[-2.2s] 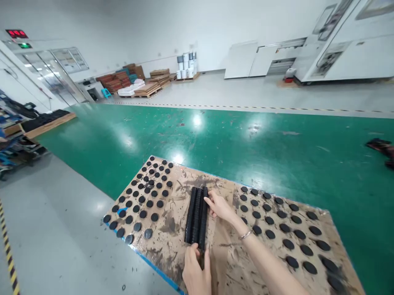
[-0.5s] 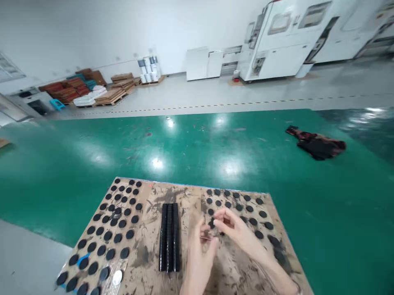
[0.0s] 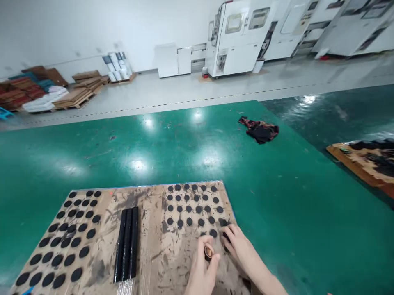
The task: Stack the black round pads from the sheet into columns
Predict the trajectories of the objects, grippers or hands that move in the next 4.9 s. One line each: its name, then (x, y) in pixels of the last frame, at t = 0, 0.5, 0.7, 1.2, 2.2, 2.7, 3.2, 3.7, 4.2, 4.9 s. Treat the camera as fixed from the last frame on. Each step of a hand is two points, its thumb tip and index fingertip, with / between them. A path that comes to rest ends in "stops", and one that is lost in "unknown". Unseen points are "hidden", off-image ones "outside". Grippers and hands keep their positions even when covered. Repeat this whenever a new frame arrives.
stack of black pads with copper-patterned face: (209, 252) (212, 247) (212, 248) (202, 248) (206, 246) (209, 245) (211, 243) (210, 242) (206, 247) (201, 244)
black round pad: (223, 222) (220, 223) (222, 235) (213, 238) hidden hidden hidden hidden hidden hidden
black round pad: (220, 210) (220, 210) (220, 210) (220, 210) (220, 210) (220, 210) (220, 210) (220, 225) hidden hidden
left hand: (214, 247)/(210, 238) (217, 242)/(205, 225) (218, 240)/(207, 224) (207, 244)/(197, 226) unknown
right hand: (226, 232)/(222, 233) (220, 223)/(217, 223) (220, 232)/(218, 233) (212, 238)/(208, 237) (214, 220)/(211, 221) (218, 213)/(216, 212) (225, 220)/(223, 222) (223, 224)/(220, 225) (209, 211)/(206, 213) (213, 228)/(211, 229)

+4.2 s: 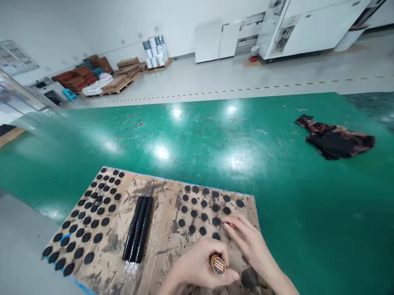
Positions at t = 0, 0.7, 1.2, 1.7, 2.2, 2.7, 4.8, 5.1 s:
stack of black pads with copper-patterned face: (217, 265) (211, 257) (207, 260) (196, 256) (192, 255) (186, 261) (177, 255) (175, 253)
left hand: (238, 277)/(222, 267) (228, 271)/(214, 261) (224, 269)/(210, 261) (211, 256)/(201, 255) (208, 260)/(195, 256) (196, 282)/(187, 269) (186, 270)/(174, 260) (185, 267)/(173, 258)
right hand: (229, 225)/(223, 224) (230, 248)/(227, 248) (220, 221)/(219, 220) (206, 213)/(203, 212) (208, 233)/(206, 228) (201, 241)/(203, 240) (190, 235)/(193, 232) (193, 205)/(194, 204)

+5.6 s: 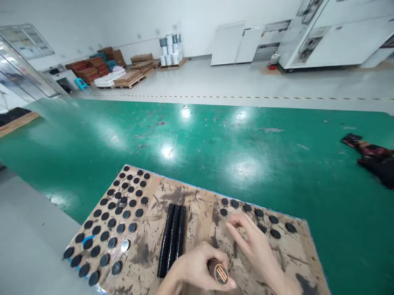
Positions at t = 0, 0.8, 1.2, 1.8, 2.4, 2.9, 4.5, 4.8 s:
stack of black pads with copper-patterned face: (219, 272) (220, 263) hidden hidden (223, 251) (225, 254) (229, 252) (229, 251)
black round pad: (275, 234) (275, 234) (275, 234) (275, 234) (275, 234) (275, 234) hidden (268, 238)
left hand: (236, 292)/(217, 275) (236, 274)/(218, 265) unknown
right hand: (230, 227)/(227, 227) (222, 202)/(219, 202) (241, 230)/(235, 227) (255, 240)/(247, 236) (243, 220)/(239, 221) (243, 223)/(238, 223) (262, 244)/(262, 244) (267, 235)/(265, 233)

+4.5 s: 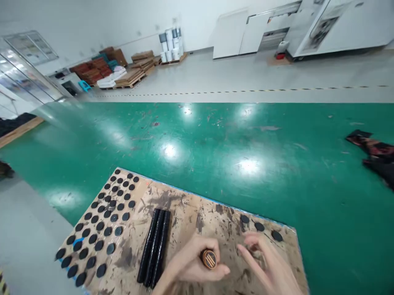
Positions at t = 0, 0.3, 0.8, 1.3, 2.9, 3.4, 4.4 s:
stack of black pads with copper-patterned face: (209, 259) (209, 258) (212, 258) (215, 258) (189, 219) (201, 175) (201, 173)
right hand: (243, 251)/(245, 250) (255, 240)/(254, 237) (238, 233)/(237, 225) (245, 250)/(239, 244) (196, 241)/(194, 239) (216, 184)/(216, 184) (184, 230)/(176, 225)

